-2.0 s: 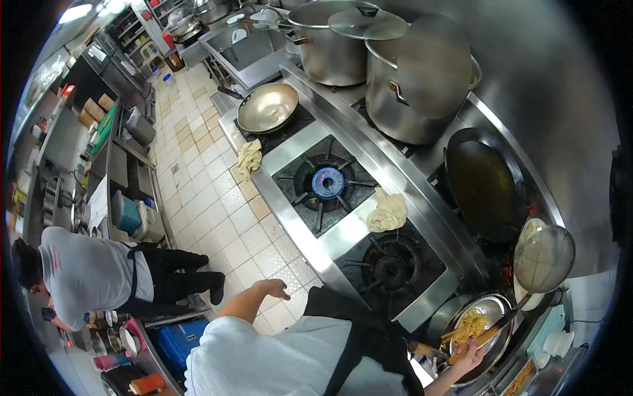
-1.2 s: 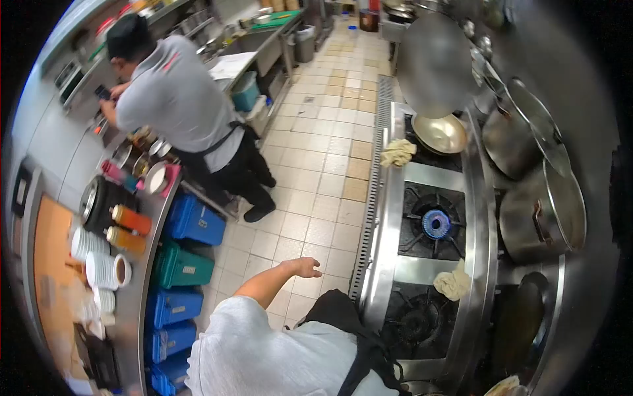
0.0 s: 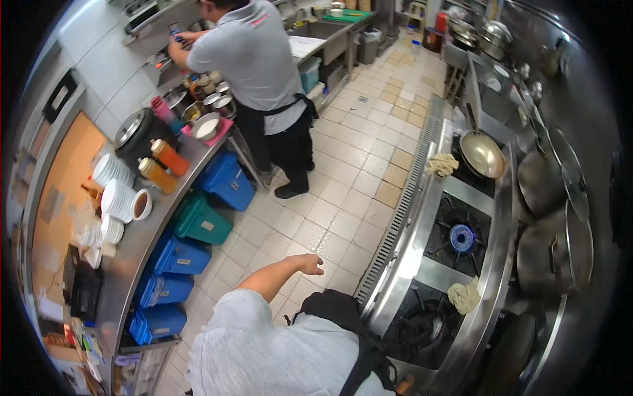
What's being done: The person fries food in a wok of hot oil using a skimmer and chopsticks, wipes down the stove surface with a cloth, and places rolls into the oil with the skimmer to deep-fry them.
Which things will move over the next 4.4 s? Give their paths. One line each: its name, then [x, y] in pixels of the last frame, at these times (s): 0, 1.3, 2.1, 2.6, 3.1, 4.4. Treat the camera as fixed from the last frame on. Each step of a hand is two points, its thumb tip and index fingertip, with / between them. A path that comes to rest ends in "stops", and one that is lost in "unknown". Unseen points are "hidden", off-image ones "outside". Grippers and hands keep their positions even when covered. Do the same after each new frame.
left hand: [321, 274]/[319, 263] [364, 260]/[364, 266] [369, 259]/[372, 262] [375, 270]/[376, 272] stops
right hand: [458, 386]/[461, 379] outside outside outside outside outside

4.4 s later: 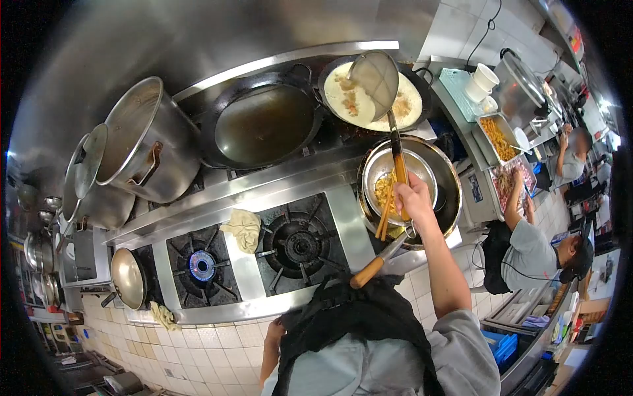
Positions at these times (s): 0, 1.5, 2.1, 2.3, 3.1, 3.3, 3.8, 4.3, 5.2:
mesh skimmer with wooden handle: [380, 95] [411, 94] [401, 97] [401, 96] [395, 94] [398, 93] [388, 97] [384, 100] [389, 108]
right hand: [398, 185]/[397, 184] [425, 194]/[421, 182] [421, 197]/[417, 184] [421, 196]/[418, 177] [413, 186]/[410, 178] [413, 182]/[409, 173] [407, 184]/[404, 180] [401, 187]/[398, 179] [408, 196]/[401, 181]

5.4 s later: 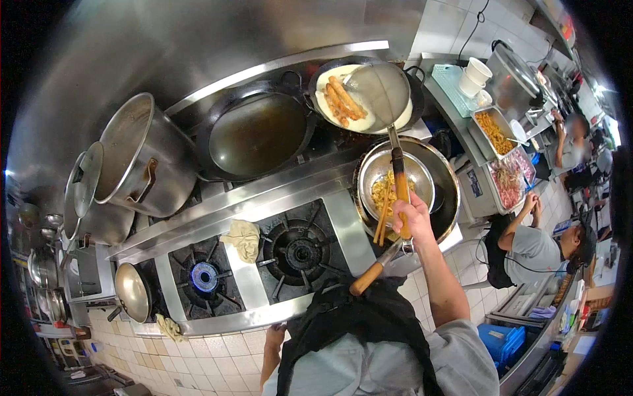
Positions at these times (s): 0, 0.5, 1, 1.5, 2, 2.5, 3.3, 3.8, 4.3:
mesh skimmer with wooden handle: [383, 107] [378, 102] [393, 91] [415, 124] [406, 196] stops
golden fried rolls: [344, 100] [361, 97] stops
left hand: [285, 327]/[282, 321] [287, 325]/[284, 319] [285, 326]/[283, 320] [292, 325]/[288, 318] [293, 326]/[289, 318] [293, 325]/[291, 318] [299, 321]/[294, 318] [291, 322]/[291, 316] [288, 323]/[287, 317]
right hand: [399, 204]/[394, 189] [403, 209]/[398, 196] [412, 209]/[406, 193] [432, 244]/[429, 224] [427, 301]/[420, 286] [439, 273]/[420, 276] [401, 275]/[399, 280] [398, 282]/[397, 287] [396, 285]/[396, 286]

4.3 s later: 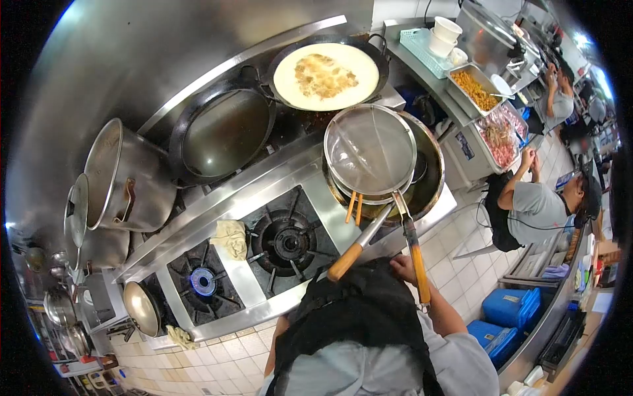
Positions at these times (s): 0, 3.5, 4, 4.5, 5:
mesh skimmer with wooden handle: [379, 165] [379, 165] [379, 165] [379, 166] [406, 144]
right hand: [391, 262]/[392, 263] [400, 262]/[400, 265] [421, 254]/[403, 262] [412, 273]/[402, 271] [436, 264]/[427, 260]

